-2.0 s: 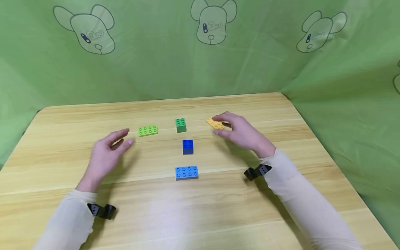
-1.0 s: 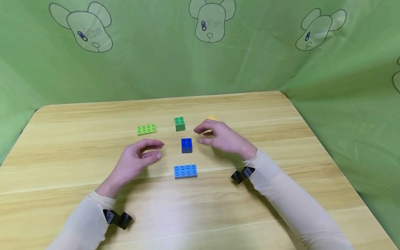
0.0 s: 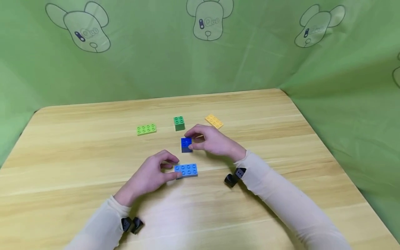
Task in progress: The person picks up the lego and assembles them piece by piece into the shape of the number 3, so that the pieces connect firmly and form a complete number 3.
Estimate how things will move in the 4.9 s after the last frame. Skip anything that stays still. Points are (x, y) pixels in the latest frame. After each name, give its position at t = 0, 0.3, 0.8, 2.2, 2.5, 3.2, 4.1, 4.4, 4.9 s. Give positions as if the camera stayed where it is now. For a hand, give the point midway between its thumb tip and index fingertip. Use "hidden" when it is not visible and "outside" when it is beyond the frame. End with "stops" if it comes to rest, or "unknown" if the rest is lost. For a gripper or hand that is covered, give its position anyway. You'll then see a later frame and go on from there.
dark blue square brick: (186, 144) (186, 144) (185, 144) (191, 145) (192, 151) (191, 158) (191, 162) stops
right hand: (197, 141) (195, 141) (194, 142) (200, 143) (201, 148) (200, 158) (199, 161) stops

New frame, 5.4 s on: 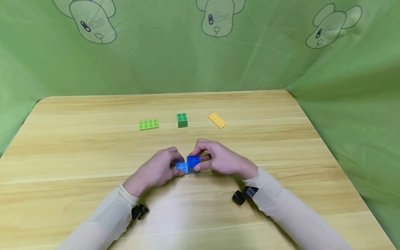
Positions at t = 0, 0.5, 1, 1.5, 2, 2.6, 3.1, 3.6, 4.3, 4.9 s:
left hand: (195, 168) (195, 168) (194, 167) (183, 151) (165, 131) (158, 123) (159, 121) (157, 123) (157, 125) (158, 127)

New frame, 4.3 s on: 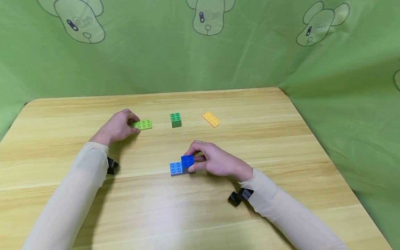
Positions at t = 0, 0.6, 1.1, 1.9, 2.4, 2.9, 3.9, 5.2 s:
lime green flat plate: (143, 125) (144, 126) (143, 126) (144, 128) (148, 128) (152, 133) (153, 136) (170, 151)
left hand: (150, 126) (151, 128) (151, 127) (151, 128) (156, 130) (160, 135) (161, 137) (176, 152)

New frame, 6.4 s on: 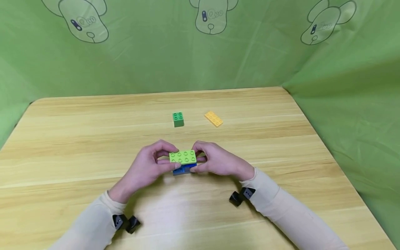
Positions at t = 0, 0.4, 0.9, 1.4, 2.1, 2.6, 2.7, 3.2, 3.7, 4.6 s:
left hand: (189, 159) (189, 159) (191, 161) (191, 162) (191, 161) (190, 160) (190, 160) (184, 138) (180, 118) (188, 117)

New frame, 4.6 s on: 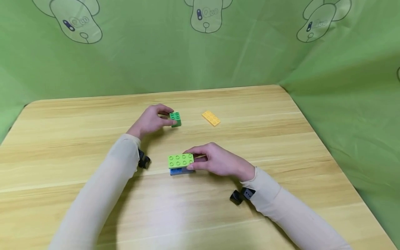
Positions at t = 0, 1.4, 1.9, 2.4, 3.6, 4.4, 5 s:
green square brick: (176, 119) (174, 117) (176, 122) (177, 125) (185, 148) (189, 154) (188, 155)
left hand: (185, 117) (185, 117) (187, 121) (188, 124) (197, 150) (200, 155) (200, 157)

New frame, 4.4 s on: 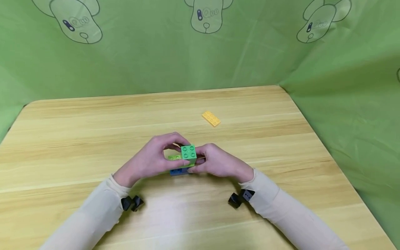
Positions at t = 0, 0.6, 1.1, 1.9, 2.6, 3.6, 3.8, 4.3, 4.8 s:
left hand: (200, 156) (200, 157) (199, 158) (198, 158) (199, 158) (200, 160) (198, 155) (194, 145) (195, 133)

